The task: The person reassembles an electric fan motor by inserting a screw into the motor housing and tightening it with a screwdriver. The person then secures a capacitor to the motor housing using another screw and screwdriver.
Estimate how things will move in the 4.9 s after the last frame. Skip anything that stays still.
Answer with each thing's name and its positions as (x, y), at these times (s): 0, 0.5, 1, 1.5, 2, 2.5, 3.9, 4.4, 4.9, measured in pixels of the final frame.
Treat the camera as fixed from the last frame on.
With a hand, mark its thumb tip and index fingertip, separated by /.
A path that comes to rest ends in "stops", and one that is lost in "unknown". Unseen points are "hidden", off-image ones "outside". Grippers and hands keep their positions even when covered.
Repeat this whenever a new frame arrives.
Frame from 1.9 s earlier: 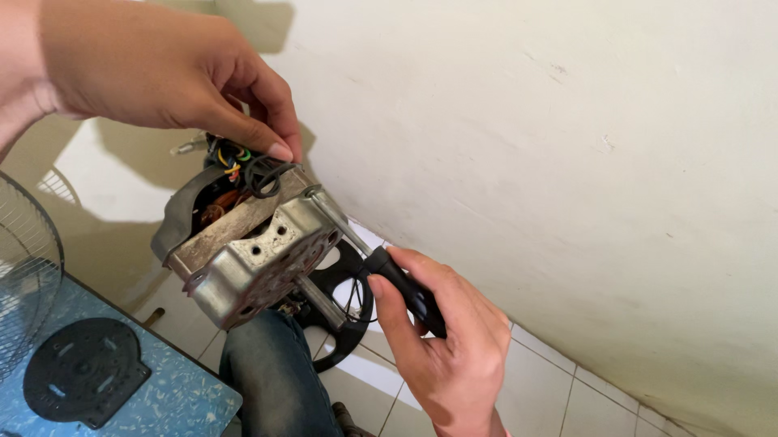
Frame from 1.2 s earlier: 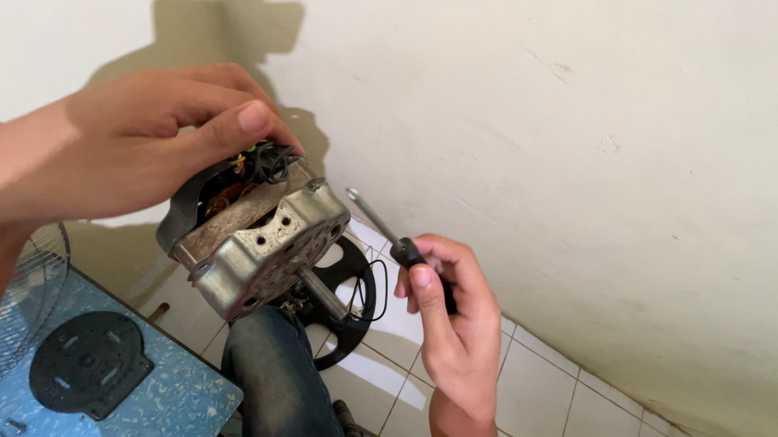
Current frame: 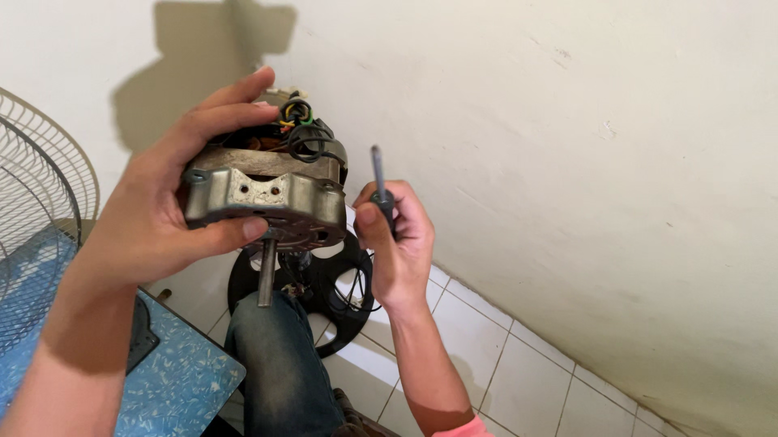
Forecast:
black-handled screwdriver: (383, 200) (382, 187) (387, 173) (389, 136) (385, 165) (374, 173) (380, 169) (381, 172) (401, 174)
metal fan motor: (266, 185) (267, 189) (282, 183) (305, 182) (292, 207) (285, 216) (278, 204) (285, 208) (309, 197)
left hand: (269, 231)/(271, 120) (266, 234)/(275, 128) (312, 227)/(292, 121) (343, 199)/(315, 141) (324, 228)/(289, 183) (308, 240)/(272, 197) (299, 228)/(272, 177) (310, 233)/(289, 177) (326, 212)/(300, 163)
right hand: (364, 200)/(360, 202) (333, 211)/(342, 155) (341, 189)/(348, 148) (360, 157)/(354, 141) (352, 192)/(353, 179) (342, 188)/(344, 179) (341, 182)/(340, 180) (345, 185)/(344, 175) (370, 189)/(369, 155)

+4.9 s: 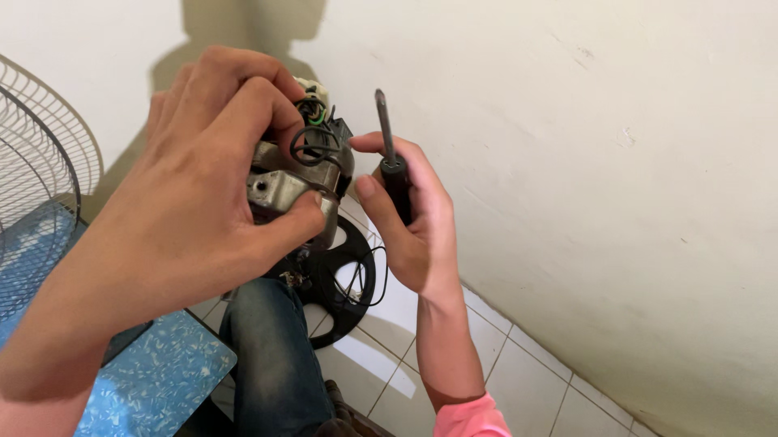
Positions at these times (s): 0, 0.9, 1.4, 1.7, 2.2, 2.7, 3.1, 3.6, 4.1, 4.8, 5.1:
black-handled screwdriver: (394, 168) (395, 259) (396, 257) (392, 259) (391, 254) (389, 251) (392, 249) (387, 244) (382, 244) (385, 236) (389, 235)
metal fan motor: (288, 185) (280, 184) (292, 186) (291, 186) (293, 187) (291, 186) (295, 186) (272, 183) (276, 179) (283, 173) (283, 175)
left hand: (307, 202)/(280, 147) (333, 127)/(321, 124) (347, 140)/(339, 124) (352, 140)/(336, 128) (349, 133)/(338, 119) (346, 128)/(336, 121) (341, 125)/(326, 129) (311, 114)/(315, 98) (332, 115)/(336, 120) (324, 114)/(324, 117) (324, 121)/(321, 119)
right hand: (360, 181)/(361, 145) (386, 270)/(400, 237) (389, 268)/(402, 231) (385, 271)/(399, 232) (381, 267)/(412, 244) (377, 260)/(405, 248) (384, 253)/(400, 247) (379, 258)/(406, 245) (377, 256)/(406, 231) (378, 246)/(406, 220) (377, 247)/(410, 225)

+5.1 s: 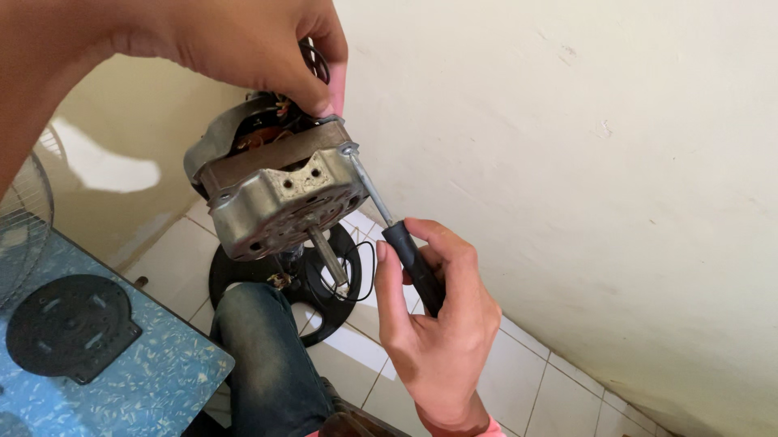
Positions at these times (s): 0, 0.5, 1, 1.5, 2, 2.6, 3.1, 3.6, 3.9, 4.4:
metal fan motor: (280, 176) (273, 184) (268, 181) (269, 183) (265, 187) (266, 187) (265, 186) (274, 182) (270, 186) (269, 185)
left hand: (321, 119)/(317, 116) (327, 124)/(318, 119) (325, 118)/(311, 120) (326, 120)/(309, 123) (334, 125)/(316, 124) (328, 118)/(309, 124) (324, 114)/(312, 119) (328, 118)/(319, 121) (327, 122)/(317, 125) (322, 124)/(311, 133)
right hand: (384, 247)/(418, 223) (391, 246)/(408, 232) (379, 246)/(410, 233) (380, 247)/(397, 246) (388, 251)/(418, 239) (379, 248)/(404, 248) (376, 251)/(403, 233) (396, 247)/(419, 239) (387, 252)/(416, 242) (384, 255)/(409, 252)

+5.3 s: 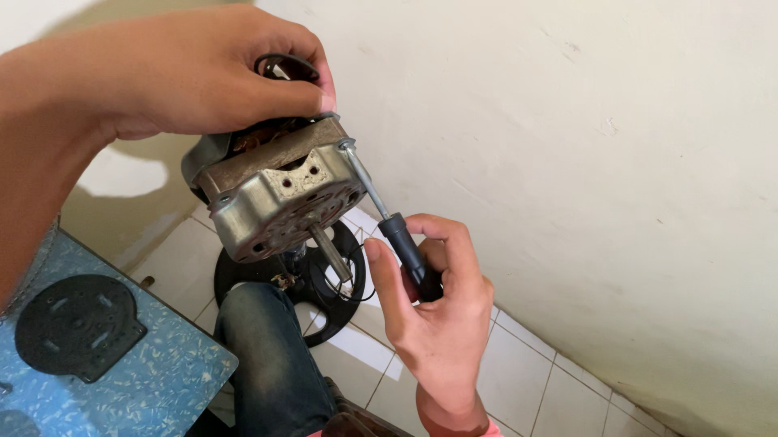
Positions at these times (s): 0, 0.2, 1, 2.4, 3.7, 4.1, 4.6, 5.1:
black-handled screwdriver: (393, 227) (392, 225) (389, 223) (391, 223) (389, 224) (395, 186) (364, 163) (364, 161)
metal fan motor: (278, 176) (275, 174) (271, 174) (267, 180) (266, 177) (267, 170) (252, 168) (255, 171)
left hand: (324, 109)/(323, 120) (322, 108)/(323, 118) (322, 107)/(318, 116) (318, 108)/(322, 116) (311, 98)/(312, 106) (262, 80)/(246, 27) (268, 222)/(213, 106) (254, 226)/(238, 109)
right hand: (377, 244)/(406, 231) (381, 236)/(411, 222) (390, 231)/(400, 229) (378, 237)/(405, 212) (381, 234)/(405, 220) (385, 205)/(399, 170) (345, 179)/(341, 144) (333, 192)/(339, 130)

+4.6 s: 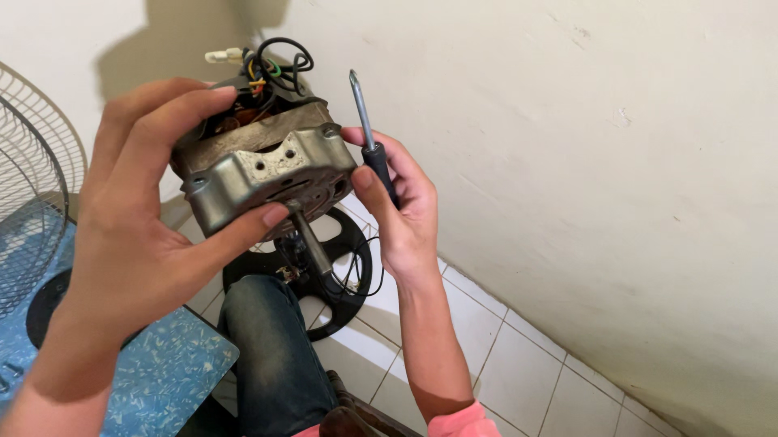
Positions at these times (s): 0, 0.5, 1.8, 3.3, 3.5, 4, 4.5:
black-handled screwdriver: (374, 154) (374, 151) (390, 178) (109, 386) (102, 383) (84, 360) (79, 350)
metal fan motor: (264, 155) (267, 158) (271, 137) (200, 106) stops
left hand: (278, 208)/(227, 92) (266, 212)/(251, 96) (235, 199)/(180, 158) outside outside outside outside
right hand: (355, 170)/(352, 135) (343, 182)/(350, 120) (348, 194)/(365, 158) (78, 400)/(93, 389) (74, 398)/(88, 388) (76, 366)/(65, 358) (75, 354)/(61, 338)

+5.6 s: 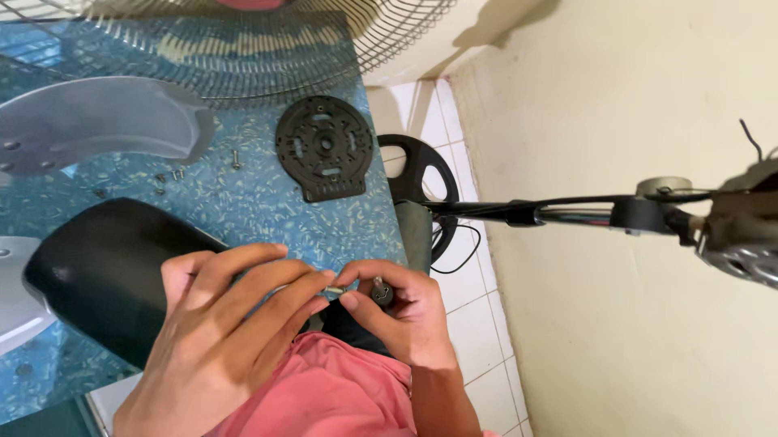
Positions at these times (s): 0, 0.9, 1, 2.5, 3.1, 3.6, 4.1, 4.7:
black-handled screwdriver: (382, 293) (425, 327) (423, 330) (396, 298) (393, 311) (394, 307) (392, 310) (400, 305)
silver screw: (333, 290) (377, 336) (374, 335) (341, 305) (335, 308) (343, 307) (335, 307) (346, 305)
left hand: (316, 311)/(320, 274) (356, 335)/(351, 325) (351, 334)/(348, 324) (318, 302)/(324, 317) (307, 290)/(311, 332) (326, 312)/(331, 306) (311, 285)/(321, 324) (325, 310)/(327, 307)
right hand: (343, 297)/(344, 282) (372, 337)/(388, 319) (371, 336)/(385, 322) (348, 310)/(358, 292) (345, 317)/(353, 302) (345, 309)/(355, 296) (344, 314)/(352, 300) (350, 310)/(360, 299)

